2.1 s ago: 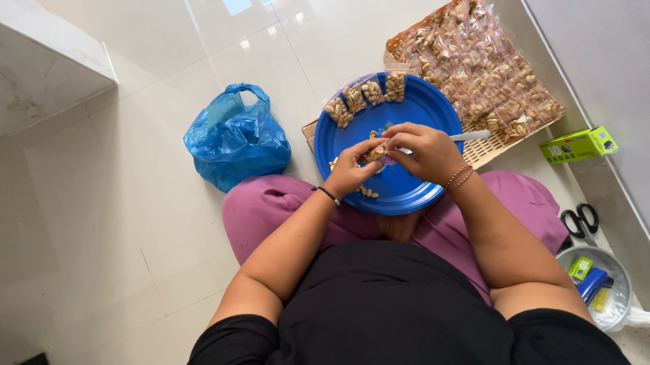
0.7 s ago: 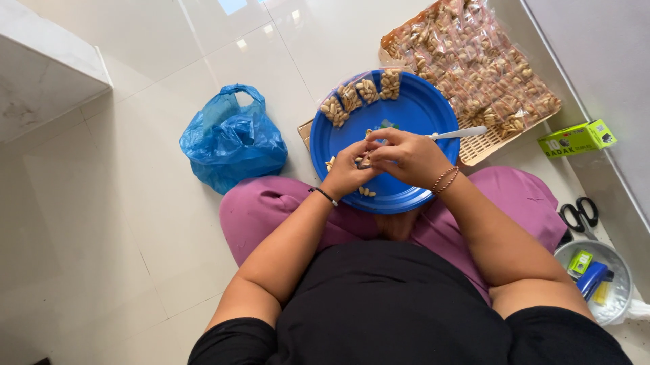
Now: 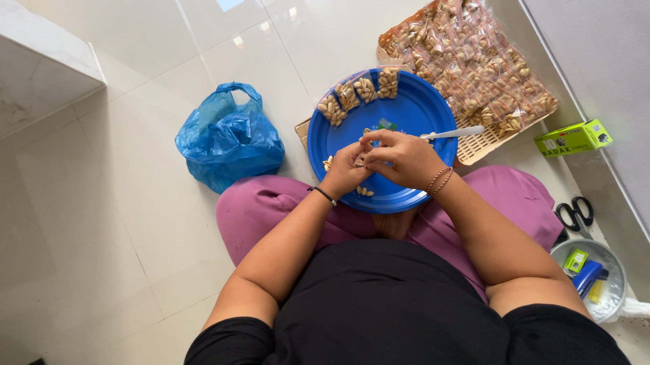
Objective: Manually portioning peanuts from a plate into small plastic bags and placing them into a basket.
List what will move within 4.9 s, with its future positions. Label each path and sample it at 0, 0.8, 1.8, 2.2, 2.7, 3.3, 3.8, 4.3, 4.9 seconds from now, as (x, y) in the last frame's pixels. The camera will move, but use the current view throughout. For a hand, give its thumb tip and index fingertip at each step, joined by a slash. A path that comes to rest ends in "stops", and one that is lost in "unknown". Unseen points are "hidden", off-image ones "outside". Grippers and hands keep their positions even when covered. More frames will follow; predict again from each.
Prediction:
small clear bag of peanuts: (361, 159) (361, 158) (372, 153) (374, 150) (372, 152) (375, 145) (409, 93) (406, 93) (420, 93)
left hand: (375, 162)/(375, 159) (375, 164)/(373, 159) (382, 160)/(376, 150) (379, 157)/(376, 145) (382, 162)/(376, 146) (383, 157)/(373, 125) (378, 155)/(375, 134) (374, 155)/(373, 135) (376, 156)/(376, 140)
right hand: (369, 163)/(367, 166) (368, 163)/(367, 165) (381, 150)/(383, 150) (384, 149)/(385, 148) (383, 150)/(385, 149) (390, 139)/(393, 139) (423, 80)/(422, 78) (423, 75)/(422, 66) (506, 118)/(513, 121)

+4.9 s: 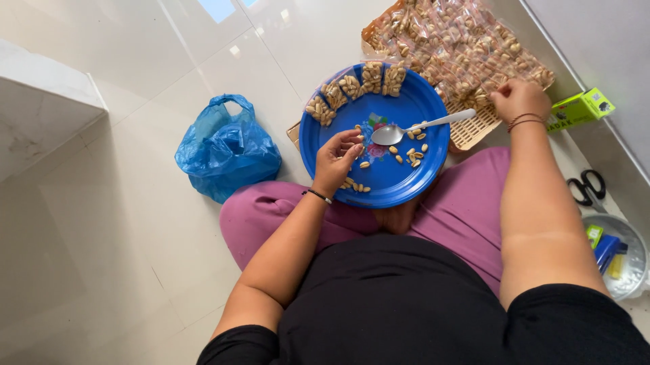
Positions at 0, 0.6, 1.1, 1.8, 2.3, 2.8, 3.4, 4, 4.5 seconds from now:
small clear bag of peanuts: (497, 95) (489, 73) (357, 144) (358, 148) (373, 136) (365, 139) (365, 141) (359, 149) (353, 139)
left hand: (361, 148)/(359, 131) (383, 157)/(364, 121) (371, 144)/(357, 124) (365, 150)/(365, 138) (373, 146)/(370, 134) (375, 142)/(368, 136) (364, 138)/(367, 137) (371, 147)/(373, 133) (363, 140)/(367, 131)
right hand: (494, 95)/(502, 97) (488, 73)/(490, 67) (366, 143)/(369, 146) (364, 154)/(364, 148) (384, 128)/(382, 129) (379, 140)/(377, 138) (382, 142)/(377, 139) (365, 148)/(366, 146) (367, 145)/(360, 136)

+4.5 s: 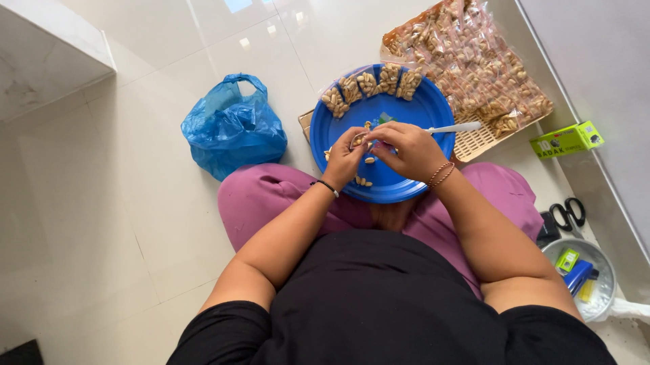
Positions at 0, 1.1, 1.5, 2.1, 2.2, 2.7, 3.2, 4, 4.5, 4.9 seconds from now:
black smartphone: (547, 229) (547, 229) (547, 229) (547, 229) (547, 229) (526, 230) (569, 239) (587, 263) (588, 282) (646, 281)
right hand: (372, 149)/(367, 139) (544, 198)/(548, 204) (543, 232)/(549, 238) (530, 216)/(581, 216) (526, 221)/(581, 215) (544, 216)/(602, 238) (619, 244)/(611, 234) (627, 242)/(616, 208) (625, 245)/(606, 215) outside

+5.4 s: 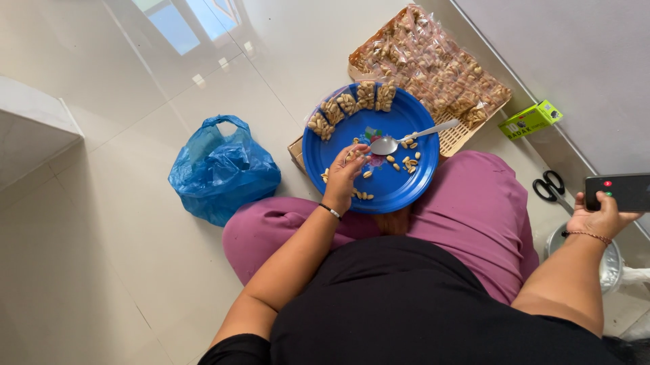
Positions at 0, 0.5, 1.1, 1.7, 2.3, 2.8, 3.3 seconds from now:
black smartphone: (623, 193) (624, 197) (625, 197) (625, 199) (625, 199) (626, 206) (608, 214)
right hand: (601, 198)/(645, 194) outside/(629, 188) outside/(631, 192) (617, 202)/(646, 201) outside/(630, 191) outside/(633, 194) (642, 225)/(621, 209)

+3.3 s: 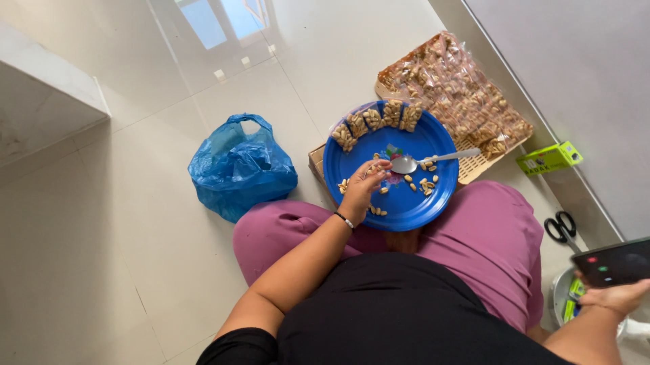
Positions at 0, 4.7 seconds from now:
small clear bag of peanuts: (374, 169) (387, 168)
left hand: (383, 173)/(388, 163) (400, 167)/(399, 165)

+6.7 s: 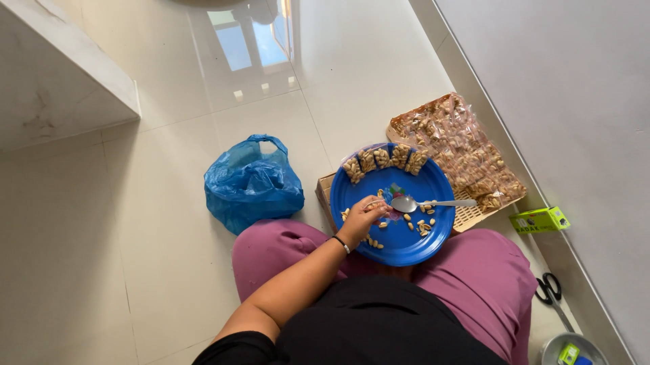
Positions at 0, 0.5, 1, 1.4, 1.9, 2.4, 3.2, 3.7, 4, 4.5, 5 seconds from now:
black smartphone: hidden hidden (617, 322) (583, 305) (582, 310) (577, 307) (581, 310) (560, 302) (555, 306) (546, 302) (540, 299)

